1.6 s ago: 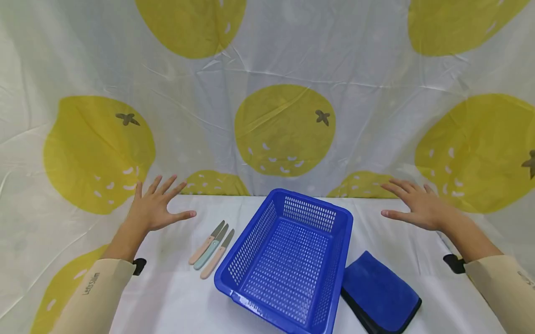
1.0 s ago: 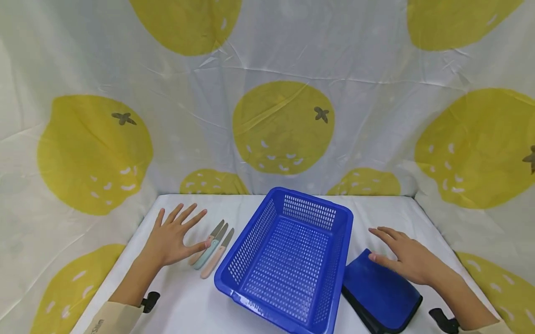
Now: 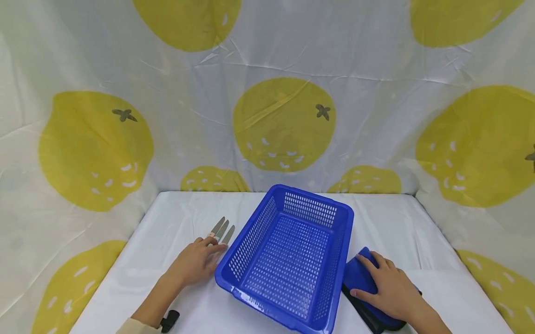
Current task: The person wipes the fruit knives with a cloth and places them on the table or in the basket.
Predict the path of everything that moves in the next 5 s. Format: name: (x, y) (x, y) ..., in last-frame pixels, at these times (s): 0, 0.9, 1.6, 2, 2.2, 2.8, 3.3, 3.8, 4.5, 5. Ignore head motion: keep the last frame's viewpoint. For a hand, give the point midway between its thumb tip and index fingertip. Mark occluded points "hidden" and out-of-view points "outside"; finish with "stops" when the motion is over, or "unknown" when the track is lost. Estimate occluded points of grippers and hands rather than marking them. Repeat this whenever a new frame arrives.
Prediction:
pink-handled fruit knife: (220, 247) (221, 249) (222, 247) (219, 238) (215, 232) (233, 217) (255, 210) (267, 210) (276, 221) (275, 224)
blue cloth with black edging: (373, 288) (374, 284) (376, 282) (379, 273) (383, 264) (372, 242) (342, 230) (317, 228) (304, 235) (301, 234)
left hand: (218, 255) (216, 254) (215, 249) (212, 243) (209, 236) (228, 223) (247, 217) (259, 217) (270, 227) (271, 228)
right hand: (349, 275) (351, 275) (359, 274) (366, 261) (370, 251) (361, 230) (333, 219) (309, 220) (289, 234) (283, 235)

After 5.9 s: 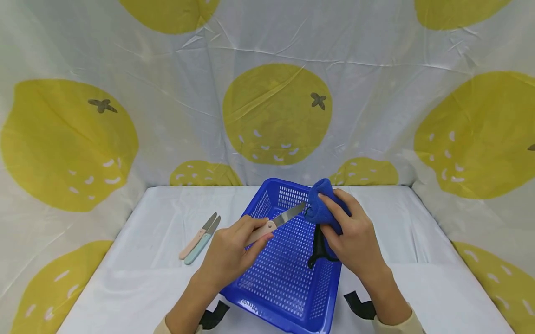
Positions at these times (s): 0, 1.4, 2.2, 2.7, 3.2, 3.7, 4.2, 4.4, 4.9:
blue cloth with black edging: (327, 218) (303, 231) (328, 217) (301, 233) (298, 236) (313, 226) (319, 222) (308, 231) (300, 237)
right hand: (315, 211) (288, 229) (314, 211) (286, 231) (282, 233) (298, 221) (307, 218) (294, 229) (284, 234)

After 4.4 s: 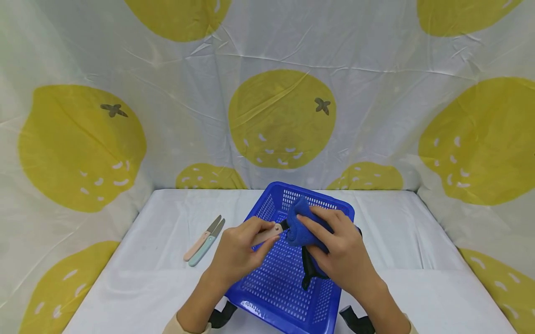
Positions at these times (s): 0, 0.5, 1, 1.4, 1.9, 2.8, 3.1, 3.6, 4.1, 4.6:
pink-handled fruit knife: (278, 229) (276, 233) (277, 229) (272, 223) (269, 219) (275, 222) stops
blue cloth with black edging: (312, 233) (304, 239) (318, 229) (328, 220) (327, 221) (307, 235) (302, 239) (307, 235) (325, 221) (317, 230)
left hand: (269, 235) (270, 237) (268, 235) (261, 230) (260, 224) (266, 229) (267, 229) (267, 233) (267, 231) (266, 229)
right hand: (297, 230) (288, 236) (304, 223) (318, 214) (318, 216) (292, 233) (286, 235) (290, 233) (311, 217) (304, 226)

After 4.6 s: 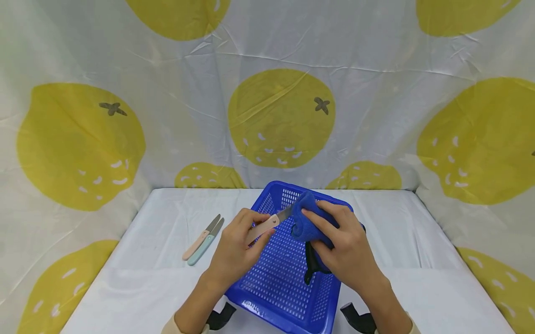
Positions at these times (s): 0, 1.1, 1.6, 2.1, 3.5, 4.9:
blue cloth with black edging: (316, 229) (312, 231) (334, 215) (312, 232) (330, 218) (309, 233)
right hand: (303, 225) (298, 227) (324, 211) (299, 230) (319, 214) (295, 231)

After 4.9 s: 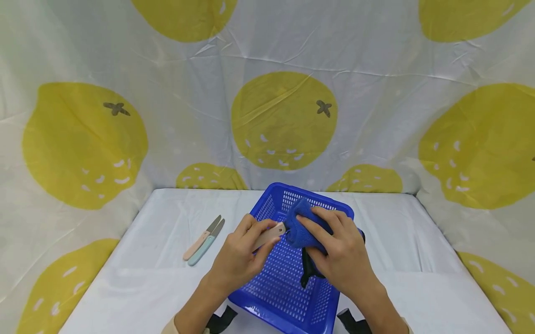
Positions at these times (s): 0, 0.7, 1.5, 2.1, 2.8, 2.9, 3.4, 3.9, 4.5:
pink-handled fruit knife: (281, 229) (277, 225) (291, 268) stops
pink-handled fruit knife: (202, 238) (202, 238) (202, 238) (202, 238) (202, 238) (202, 238) (204, 241) (200, 240) (203, 222)
blue cloth with black edging: (310, 234) (339, 218) (339, 219) (340, 219) (344, 222) (344, 222) (339, 224) stops
left hand: (271, 233) (266, 231) (266, 227) (235, 210) (202, 215) (200, 217) (193, 240) (189, 240) (197, 218)
right hand: (297, 232) (329, 212) (331, 213) (333, 211) (335, 213) (333, 214) (328, 217) stops

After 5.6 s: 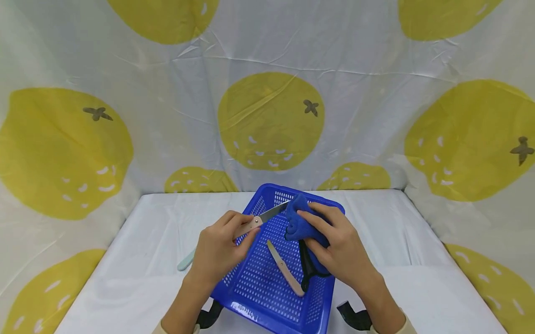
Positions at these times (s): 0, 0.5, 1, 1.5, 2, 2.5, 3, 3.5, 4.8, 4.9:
pink-handled fruit knife: (258, 221) (261, 233) (264, 236) (268, 233) (267, 231) (264, 229) (265, 233) stops
blue cloth with black edging: (308, 232) (291, 243) (293, 244) (301, 237) (313, 225) (304, 233) (293, 242) (300, 233) (291, 243) (291, 243)
left hand: (249, 227) (259, 236) (260, 241) (261, 241) (259, 239) (256, 236) (260, 238) stops
right hand: (297, 226) (277, 241) (276, 241) (286, 233) (301, 220) (293, 227) (280, 236) (288, 227) (276, 239) (277, 238)

